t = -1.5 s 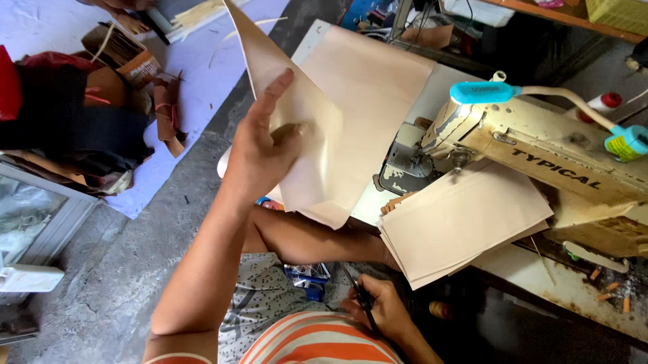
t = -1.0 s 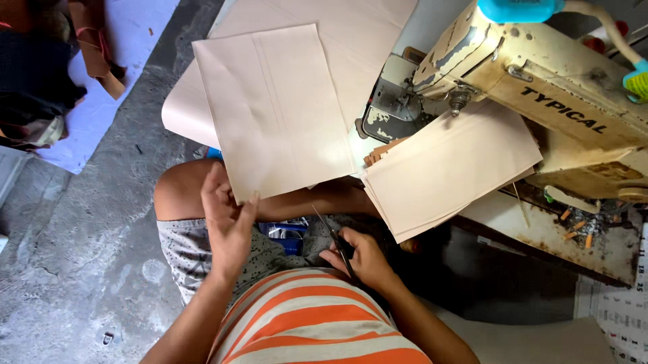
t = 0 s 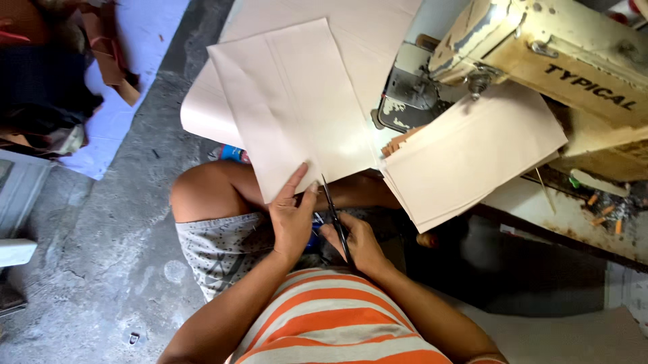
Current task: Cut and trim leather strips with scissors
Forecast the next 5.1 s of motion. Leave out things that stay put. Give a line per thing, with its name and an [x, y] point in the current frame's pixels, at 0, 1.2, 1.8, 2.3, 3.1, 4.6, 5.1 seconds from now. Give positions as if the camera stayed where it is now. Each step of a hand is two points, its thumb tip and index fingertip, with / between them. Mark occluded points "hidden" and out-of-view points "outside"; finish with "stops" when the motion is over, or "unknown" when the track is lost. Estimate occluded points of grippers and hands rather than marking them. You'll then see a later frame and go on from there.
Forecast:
pale pink leather sheet: [294, 106] [291, 110] [290, 109] [290, 110] [289, 112] [289, 130] [285, 136]
left hand: [313, 185]/[300, 161] [316, 187]/[305, 165] [316, 189]/[304, 166] [316, 189]/[305, 167] [316, 191]/[305, 169] [298, 205]/[297, 182] [298, 213]/[294, 190]
right hand: [321, 227]/[331, 234] [322, 229]/[333, 237] [321, 228]/[335, 238] [322, 229]/[335, 240] [322, 227]/[336, 241] [326, 234]/[340, 245] [325, 236]/[341, 247]

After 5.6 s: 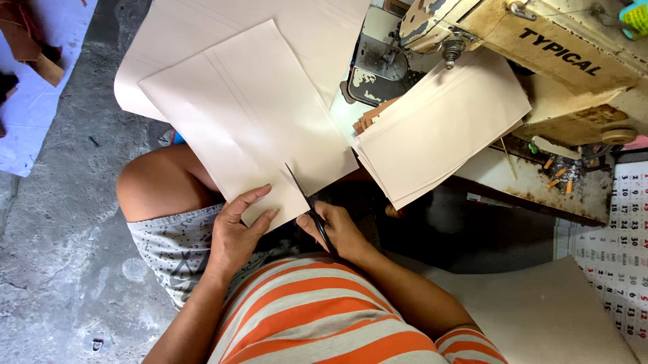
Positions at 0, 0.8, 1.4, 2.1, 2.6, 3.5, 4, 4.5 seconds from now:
black-handled scissors: [313, 213] [309, 210] [307, 209] [301, 202] [296, 197] [290, 189] [290, 184] [287, 180]
pale pink leather sheet: [248, 123] [245, 133] [246, 138] [249, 144] [255, 148] stops
left hand: [273, 209]/[266, 184] [265, 204]/[252, 173] [256, 200]/[250, 175] [255, 202]/[247, 174] [261, 208]/[244, 170] [255, 204]/[234, 161] [248, 192]/[233, 153] [244, 190]/[228, 151]
right hand: [298, 218]/[316, 231] [297, 216]/[318, 230] [296, 219]/[319, 233] [288, 215]/[309, 230] [282, 204]/[302, 219] [276, 200]/[298, 219] [277, 193]/[297, 215] [272, 187]/[293, 211]

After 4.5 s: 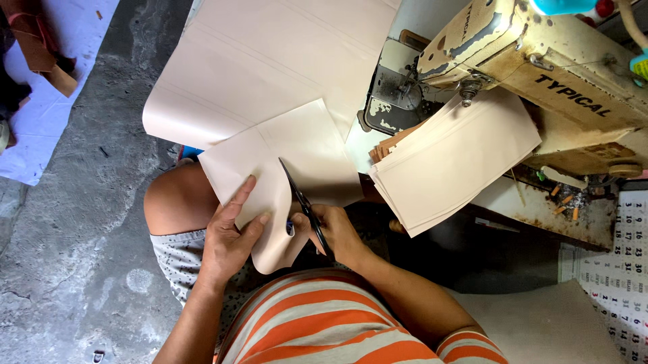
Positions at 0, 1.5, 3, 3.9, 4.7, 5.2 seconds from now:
black-handled scissors: [305, 205] [307, 184] [313, 229] [325, 214] [571, 160] [533, 231]
pale pink leather sheet: [275, 174] [264, 190] [247, 200] [261, 209] [463, 157] [470, 157]
left hand: [262, 215]/[250, 177] [269, 210]/[255, 165] [263, 217]/[232, 175] [271, 238]/[254, 194] [383, 188]/[391, 168] [326, 211]/[324, 191]
right hand: [290, 212]/[309, 235] [295, 180]/[311, 212] [299, 230]/[314, 243] [316, 227]/[315, 238] [547, 143]/[570, 157] [494, 221]/[489, 234]

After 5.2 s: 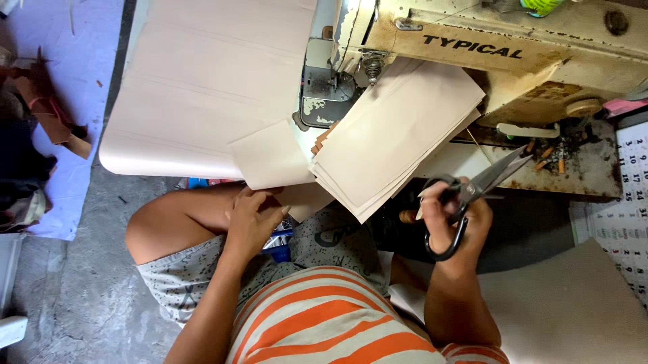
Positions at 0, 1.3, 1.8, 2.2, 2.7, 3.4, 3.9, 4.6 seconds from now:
black-handled scissors: [470, 192] [273, 196] [277, 199] [276, 199] [278, 200] [278, 200] stops
pale pink leather strip: [277, 168] [177, 130] [182, 142] [180, 143] [183, 144] [180, 145] [183, 147] [190, 147]
left hand: [285, 213]/[280, 195] [195, 148]/[141, 95] [204, 160]/[152, 110] [203, 161]/[151, 111] [207, 162]/[155, 111] [203, 162]/[149, 115] [206, 167]/[151, 119] [215, 173]/[161, 124]
right hand: [429, 190]/[430, 204] [250, 204]/[258, 201] [255, 207]/[264, 204] [256, 206]/[265, 205] [256, 207]/[265, 205] [260, 206]/[276, 216] [256, 205]/[274, 215] [256, 199]/[276, 211]

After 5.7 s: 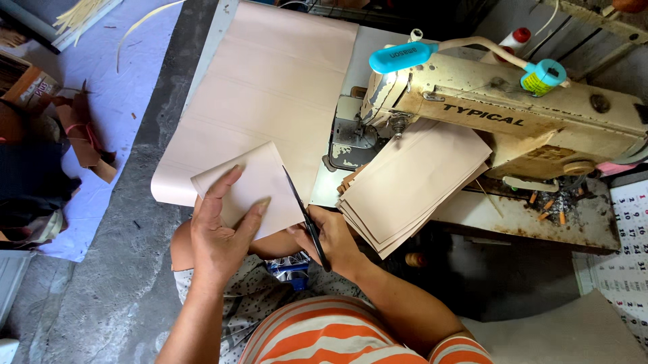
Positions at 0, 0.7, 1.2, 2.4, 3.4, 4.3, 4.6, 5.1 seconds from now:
pale pink leather strip: [251, 190] [249, 191] [246, 193] [251, 199] [257, 205] [259, 207] [261, 209] [255, 200]

